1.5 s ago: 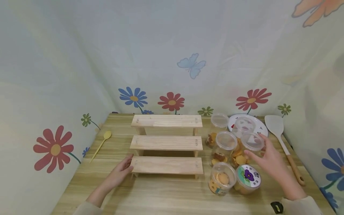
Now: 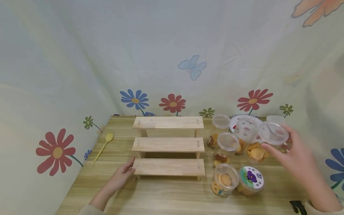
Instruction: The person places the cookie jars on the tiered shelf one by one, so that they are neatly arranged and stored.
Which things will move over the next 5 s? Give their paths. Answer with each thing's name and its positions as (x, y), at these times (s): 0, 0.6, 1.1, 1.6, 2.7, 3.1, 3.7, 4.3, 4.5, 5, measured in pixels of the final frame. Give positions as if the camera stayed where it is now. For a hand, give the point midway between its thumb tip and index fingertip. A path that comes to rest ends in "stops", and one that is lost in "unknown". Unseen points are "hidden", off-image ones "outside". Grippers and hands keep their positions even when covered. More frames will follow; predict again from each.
tall clear jar of round cookies: (264, 143) (266, 143) (250, 145) (240, 143) (193, 126) (181, 116) (164, 106) (152, 105) stops
right hand: (267, 133) (266, 134) (251, 135) (240, 131) (192, 111) (179, 102) (162, 92) (148, 91) stops

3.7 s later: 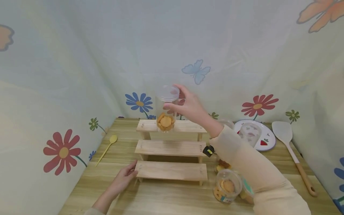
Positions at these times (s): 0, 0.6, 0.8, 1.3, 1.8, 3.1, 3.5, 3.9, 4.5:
tall clear jar of round cookies: (167, 109) (156, 108) stops
tall clear jar of chocolate and golden cookies: (222, 164) (222, 164) (222, 164) (222, 164) (222, 164) (222, 164) (222, 164) (222, 164) (226, 155)
right hand: (166, 95) (152, 94) (151, 94) (151, 94) (155, 91) (197, 120) (216, 130) (226, 137) (228, 145)

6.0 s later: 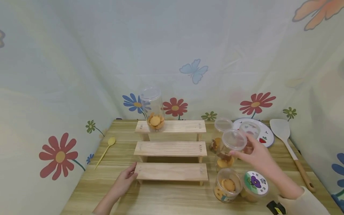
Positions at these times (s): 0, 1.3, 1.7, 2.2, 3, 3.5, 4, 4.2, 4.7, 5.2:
tall clear jar of chocolate and golden cookies: (230, 149) (218, 133) (210, 129) (200, 121) (190, 112) (188, 109) stops
right hand: (229, 140) (219, 123) (211, 118) (199, 110) (188, 100) (186, 96) (184, 96) (184, 96) (184, 95) (187, 93)

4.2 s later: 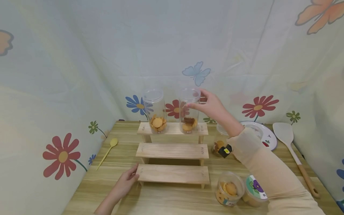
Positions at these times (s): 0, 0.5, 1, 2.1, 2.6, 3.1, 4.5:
right hand: (186, 97) (186, 96) (190, 95) (232, 110) (243, 119) (245, 127) (248, 130)

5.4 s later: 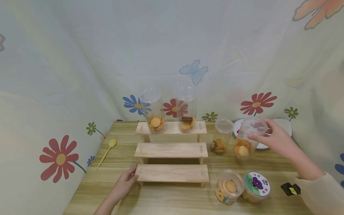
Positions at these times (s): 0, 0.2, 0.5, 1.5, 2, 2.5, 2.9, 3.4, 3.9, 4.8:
medium clear jar of round cookies: (249, 138) (246, 137) (242, 139) (215, 139) (200, 140) (183, 136) (171, 135) (161, 134) (157, 135) (156, 135)
right hand: (249, 126) (247, 126) (242, 129) (213, 128) (197, 127) (181, 123) (168, 123) (157, 122) (152, 123) (151, 122)

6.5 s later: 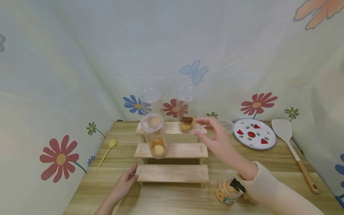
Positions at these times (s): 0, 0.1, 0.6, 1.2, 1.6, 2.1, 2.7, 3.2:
right hand: (192, 126) (197, 125) (214, 120) (221, 122) (222, 124) (220, 127) (220, 126) (222, 123)

